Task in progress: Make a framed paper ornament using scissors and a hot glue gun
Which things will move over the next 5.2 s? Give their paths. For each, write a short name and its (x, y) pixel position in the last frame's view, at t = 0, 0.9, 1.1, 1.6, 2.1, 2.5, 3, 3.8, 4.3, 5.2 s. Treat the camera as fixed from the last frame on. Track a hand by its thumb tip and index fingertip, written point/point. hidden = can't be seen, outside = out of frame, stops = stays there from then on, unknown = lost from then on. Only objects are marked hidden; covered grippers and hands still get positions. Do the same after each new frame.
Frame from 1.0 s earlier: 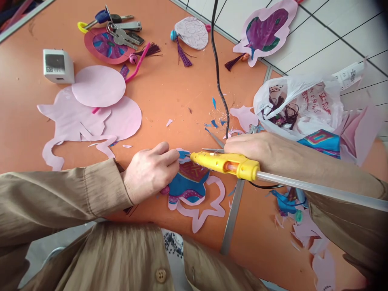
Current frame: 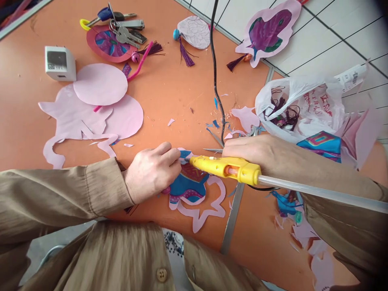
right hand: (226, 164)/(245, 170) (223, 168)/(239, 172) (225, 165)/(236, 171) (220, 169)/(234, 172) (223, 166)/(239, 171) (225, 164)/(242, 171) (224, 162)/(242, 170) (229, 162)/(241, 170) (231, 163)/(243, 171) (232, 164)/(246, 170)

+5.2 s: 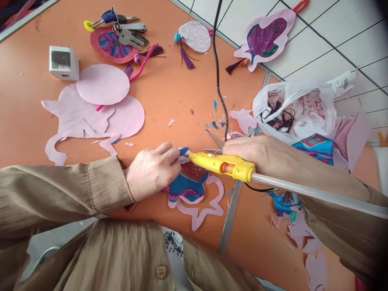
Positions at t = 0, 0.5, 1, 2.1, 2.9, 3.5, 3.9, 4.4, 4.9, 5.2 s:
yellow hot glue gun: (226, 165) (204, 119) (188, 86) stops
left hand: (174, 162)/(172, 165) (175, 161)/(174, 164) (177, 163)/(172, 165) (178, 161)/(172, 168) (176, 162)/(171, 171) (177, 163)/(171, 171) (176, 166)/(171, 173) (180, 165)/(173, 172) stops

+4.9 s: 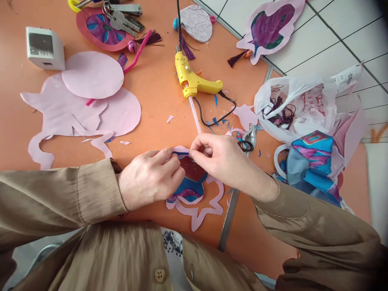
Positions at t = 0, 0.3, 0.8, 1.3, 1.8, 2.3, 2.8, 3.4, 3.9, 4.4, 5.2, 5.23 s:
left hand: (177, 166)/(173, 171) (177, 166)/(173, 171) (177, 166)/(173, 172) (177, 168)/(173, 171) (177, 167)/(173, 171) (176, 166)/(172, 170) (168, 143)/(180, 151) (172, 145)/(179, 155) (180, 156)/(178, 159) (182, 154)/(177, 156) stops
right hand: (191, 151)/(195, 159) (189, 154)/(194, 161) (190, 156)/(195, 164) (194, 150)/(195, 157) (197, 147)/(193, 154) (192, 155)/(187, 156) (195, 154)/(190, 159) (195, 153)/(189, 156) (195, 148)/(186, 148) (192, 149)/(191, 155) stops

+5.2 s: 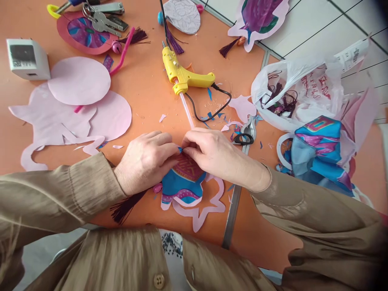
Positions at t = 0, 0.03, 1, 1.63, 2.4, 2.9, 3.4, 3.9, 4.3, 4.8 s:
left hand: (179, 154)/(174, 157) (179, 155)/(174, 157) (177, 149)/(174, 155) (178, 151)/(172, 160) (176, 149)/(172, 156) (167, 152)/(173, 154) (170, 156)/(171, 161) (170, 159)/(171, 159) (166, 155)/(169, 159) (163, 154)/(168, 159)
right hand: (188, 147)/(186, 152) (188, 147)/(186, 152) (191, 149)/(187, 154) (193, 149)/(191, 156) (189, 153)/(188, 160) (185, 149)/(189, 157) (185, 148)/(189, 155) (190, 148)/(186, 158) (189, 154)/(178, 157) (199, 146)/(194, 144)

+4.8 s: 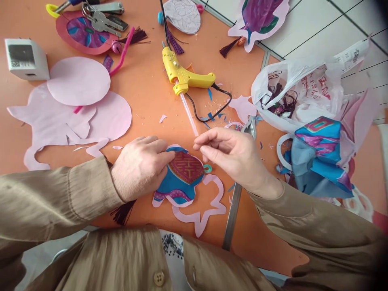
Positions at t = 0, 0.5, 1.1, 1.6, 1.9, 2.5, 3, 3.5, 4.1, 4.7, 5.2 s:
left hand: (163, 155)/(168, 159) (162, 156)/(167, 161) (161, 152)/(163, 158) (165, 153)/(168, 154) (162, 153)/(168, 154) (156, 150)/(160, 156) (153, 146)/(155, 154) (162, 140)/(160, 144) (167, 136)/(164, 139) (228, 172)/(221, 165) (212, 166)/(208, 174)
right hand: (200, 146)/(195, 145) (203, 149)/(190, 135) (199, 156)/(185, 130) (194, 159)/(195, 121) (200, 156)/(218, 112) (197, 148)/(206, 104) (191, 154)/(192, 112) (201, 145)/(204, 116) (227, 146)/(231, 150) (275, 176)/(238, 168) (241, 188)/(215, 178)

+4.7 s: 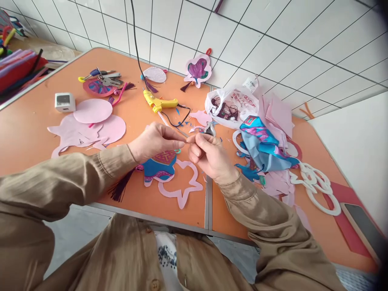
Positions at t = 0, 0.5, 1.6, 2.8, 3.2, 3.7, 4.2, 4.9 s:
blue patterned ornament with tassel: (159, 165) (159, 165) (159, 165) (159, 165) (160, 164) (165, 168) (166, 169) (169, 162)
left hand: (184, 144)/(184, 145) (178, 146)/(178, 153) (183, 155)/(175, 154) unknown
right hand: (197, 133)/(189, 141) (186, 145)/(178, 149) (189, 147)/(183, 151) (193, 133)/(196, 141) (170, 154)/(170, 147) (174, 152)/(178, 158) (175, 154)/(177, 158) (193, 134)/(192, 139)

